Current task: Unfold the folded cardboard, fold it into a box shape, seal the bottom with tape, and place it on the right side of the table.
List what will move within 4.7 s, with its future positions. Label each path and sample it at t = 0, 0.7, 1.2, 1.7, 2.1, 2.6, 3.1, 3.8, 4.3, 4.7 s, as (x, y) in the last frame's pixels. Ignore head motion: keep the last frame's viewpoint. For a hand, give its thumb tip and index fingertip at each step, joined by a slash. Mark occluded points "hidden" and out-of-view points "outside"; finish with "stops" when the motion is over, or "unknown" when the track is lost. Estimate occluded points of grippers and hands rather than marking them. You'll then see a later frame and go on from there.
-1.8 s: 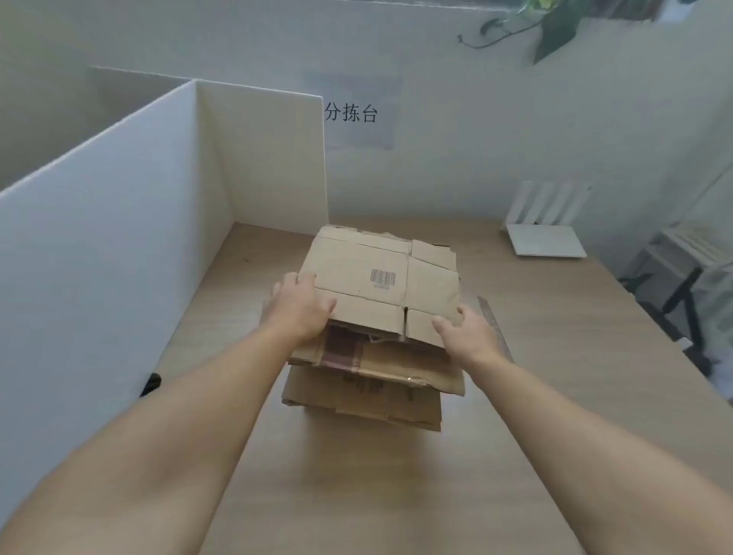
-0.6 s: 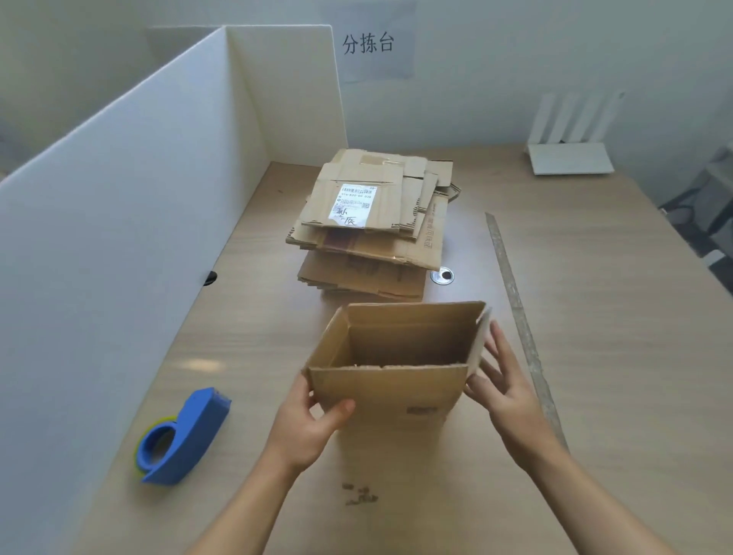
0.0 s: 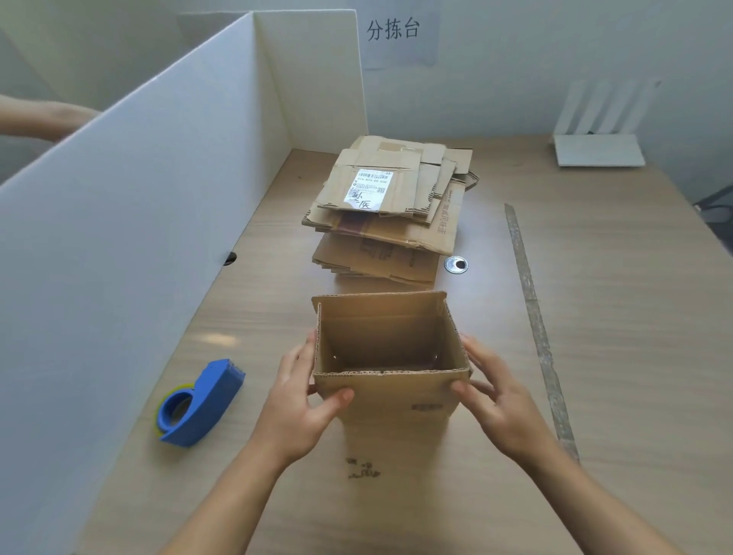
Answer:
larger cardboard box with printed barcode: (389, 360) (377, 356) (384, 357) (376, 367) (383, 361) (384, 362) (424, 366) (427, 356) (404, 346) (357, 403)
left hand: (352, 391)/(321, 328) (340, 360)/(292, 299) (350, 345)/(322, 285) (345, 353)/(337, 343) (346, 340)/(338, 332) (345, 333)/(344, 322) (387, 348)/(385, 324) (372, 375)/(379, 387) (349, 362)/(346, 355) (301, 418)/(301, 416)
right hand: (453, 383)/(457, 336) (431, 354)/(423, 353) (438, 353)/(465, 309) (390, 371)/(402, 335) (371, 383)/(371, 326) (372, 378)/(376, 322) (414, 388)/(418, 331) (461, 370)/(464, 329) (429, 358)/(436, 314) (350, 427)/(357, 389)

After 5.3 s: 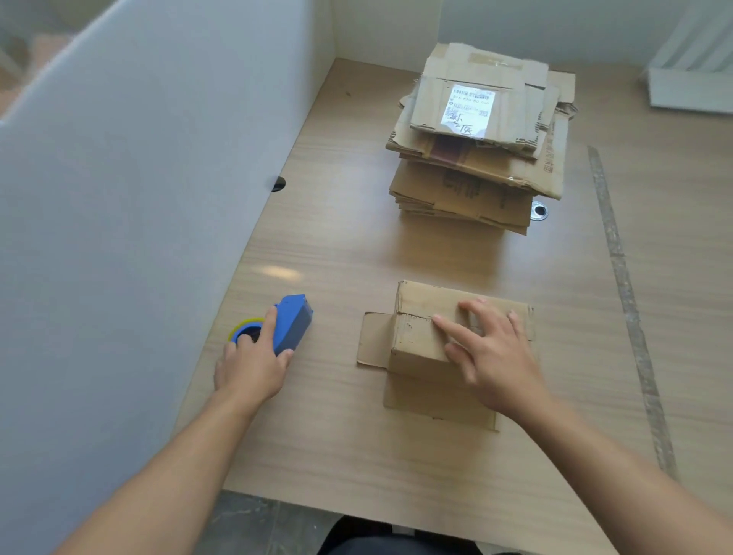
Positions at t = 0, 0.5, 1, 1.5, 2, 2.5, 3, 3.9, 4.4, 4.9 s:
larger cardboard box with printed barcode: (452, 349) (453, 349) (484, 353) (489, 360) (498, 354) (492, 356) (488, 357) (483, 360) (468, 356) (459, 349)
blue tape dispenser: (273, 330) (289, 314) (430, 303) (457, 318) (463, 316) (463, 316) (470, 316) (467, 319) (430, 307) (356, 289)
left hand: (289, 344)/(268, 305) (300, 322)/(286, 280) (417, 331)/(461, 284) (441, 336)/(494, 303) (445, 336)/(497, 303) (444, 337)/(496, 304) (462, 349)/(495, 295) (464, 347)/(496, 296) (445, 307)/(478, 273) (378, 284)/(393, 285)
right hand: (451, 344)/(437, 321) (438, 339)/(442, 319) (490, 320)/(494, 277) (506, 326)/(505, 341) (575, 344)/(566, 353) (531, 347)/(543, 353) (524, 327)/(529, 322) (542, 341)/(517, 346) (523, 325)/(516, 326) (523, 320)/(507, 330)

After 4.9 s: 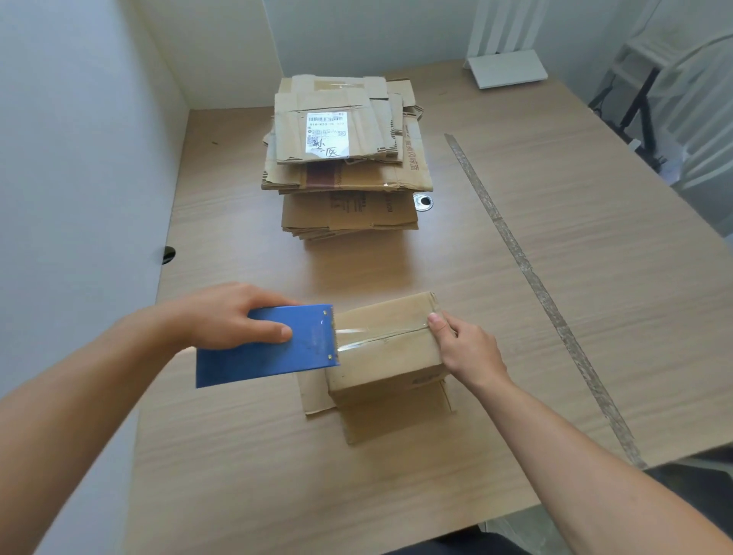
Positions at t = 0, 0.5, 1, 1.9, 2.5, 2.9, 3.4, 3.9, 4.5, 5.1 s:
larger cardboard box with printed barcode: (386, 360) (385, 359) (385, 357) (385, 353) (369, 364) (371, 363) (373, 362) (424, 336) (498, 272) (513, 258)
blue tape dispenser: (267, 344) (207, 379) (229, 382) (242, 377) (231, 395) stops
left hand: (288, 330)/(306, 323) (223, 363)/(236, 362) (248, 369)/(255, 366) (259, 374)/(245, 339) (338, 339)/(316, 343) (318, 339)/(325, 352) (301, 342)/(319, 335) (338, 290)/(352, 275) (476, 282)/(475, 273) (503, 283)/(513, 237)
right hand: (435, 309)/(430, 320) (436, 316)/(428, 322) (433, 315)/(429, 318) (429, 307)/(434, 303) (398, 329)/(416, 330) (400, 329)/(420, 348) (422, 320)/(407, 344) (494, 297)/(466, 313) (602, 252)/(594, 234) (594, 275)/(582, 255)

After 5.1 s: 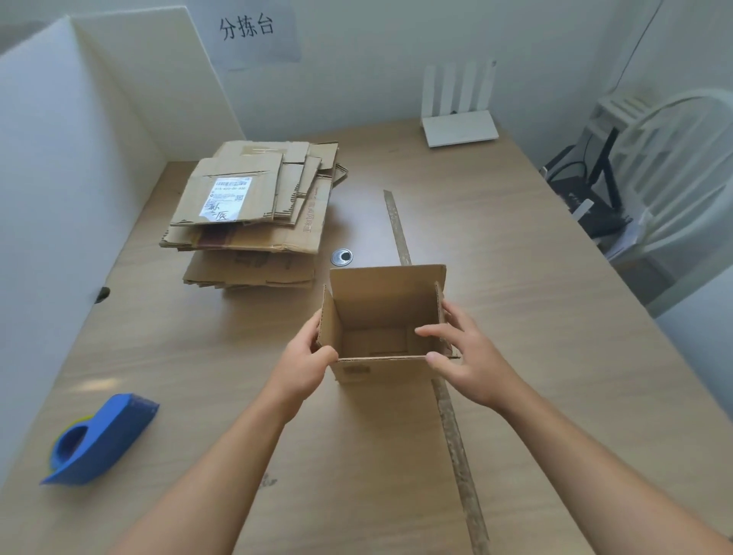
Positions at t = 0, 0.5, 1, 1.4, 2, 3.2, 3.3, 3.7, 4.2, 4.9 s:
larger cardboard box with printed barcode: (387, 325) (396, 322) (404, 321) (435, 310) (522, 214) (533, 172) stops
small cardboard box with white shipping label: (227, 192) (227, 192) (227, 192) (227, 192) (227, 192) (227, 192) (227, 192) (227, 192) (232, 195) (234, 256)
left hand: (332, 357)/(348, 311) (340, 347)/(324, 315) (321, 355)/(322, 332) (350, 317)/(348, 298) (458, 224)/(450, 209) (444, 186)/(435, 174) (427, 188)/(417, 177) (297, 199)/(286, 195) (209, 209)/(192, 194) (202, 278)/(165, 245)
right hand: (425, 356)/(411, 335) (364, 366)/(368, 340) (366, 374)/(373, 344) (408, 352)/(413, 322) (529, 225)/(525, 205) (508, 163)/(502, 153) (486, 173)/(482, 166) (347, 188)/(357, 188) (251, 192)/(271, 187) (269, 274)/(258, 259)

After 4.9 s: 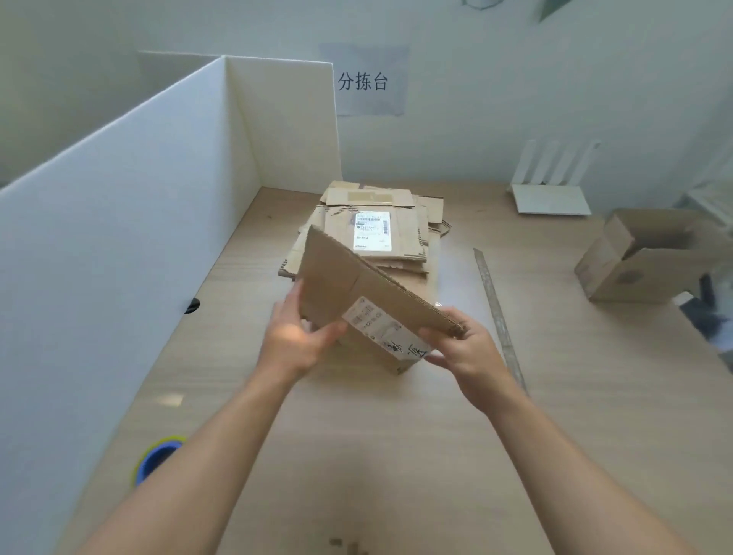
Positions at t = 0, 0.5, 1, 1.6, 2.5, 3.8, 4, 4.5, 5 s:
small cardboard box with white shipping label: (376, 304) (403, 470) (372, 501) (368, 506) (360, 467) (351, 502) (350, 502) (356, 503) (369, 510)
blue tape dispenser: (160, 461) (160, 461) (160, 461) (160, 461) (160, 461) (190, 457) (195, 452) (267, 453) (313, 472)
left hand: (344, 323)/(308, 281) (357, 480)/(342, 452) (352, 523)/(304, 454) (332, 507)/(302, 444) (327, 456)/(324, 434) (203, 477)/(198, 427) (210, 470)/(204, 421) (268, 473)/(274, 419) (316, 507)/(334, 474)
right hand: (421, 333)/(414, 316) (452, 468)/(472, 413) (412, 517)/(416, 461) (404, 490)/(413, 441) (370, 473)/(386, 429) (351, 491)/(353, 467) (350, 492)/(353, 468) (369, 472)/(355, 451) (371, 476)/(354, 462)

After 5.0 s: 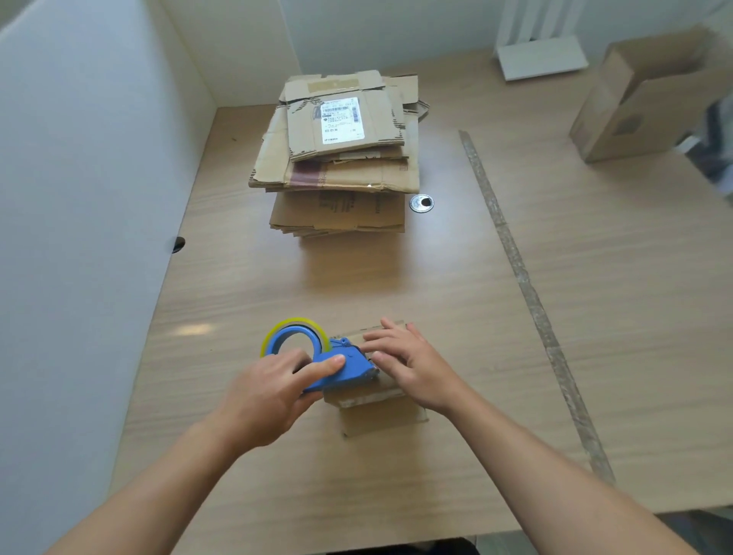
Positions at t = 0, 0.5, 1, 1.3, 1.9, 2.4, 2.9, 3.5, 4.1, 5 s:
small cardboard box with white shipping label: (376, 378) (382, 382) (388, 378) (388, 378) (384, 377) (381, 377) (379, 374) (366, 371) (353, 374) (351, 375)
blue tape dispenser: (320, 357) (334, 359) (344, 359) (344, 359) (339, 358) (337, 357) (335, 354) (247, 367) (203, 392) (269, 391)
left hand: (324, 380)/(337, 354) (334, 385)/(348, 353) (339, 388)/(362, 349) (337, 388)/(361, 350) (338, 386)/(362, 347) (339, 384)/(362, 347) (339, 381)/(366, 341) (262, 360)/(294, 335) (215, 385)/(243, 369) (291, 364)/(289, 364)
right hand: (374, 352)/(357, 344) (379, 349)/(370, 351) (448, 338)/(441, 347) (429, 344)/(442, 350) (419, 347)/(438, 347) (410, 340)/(417, 344) (412, 338)/(416, 328) (406, 337)/(409, 325) (402, 338)/(399, 356) (387, 334)/(387, 344)

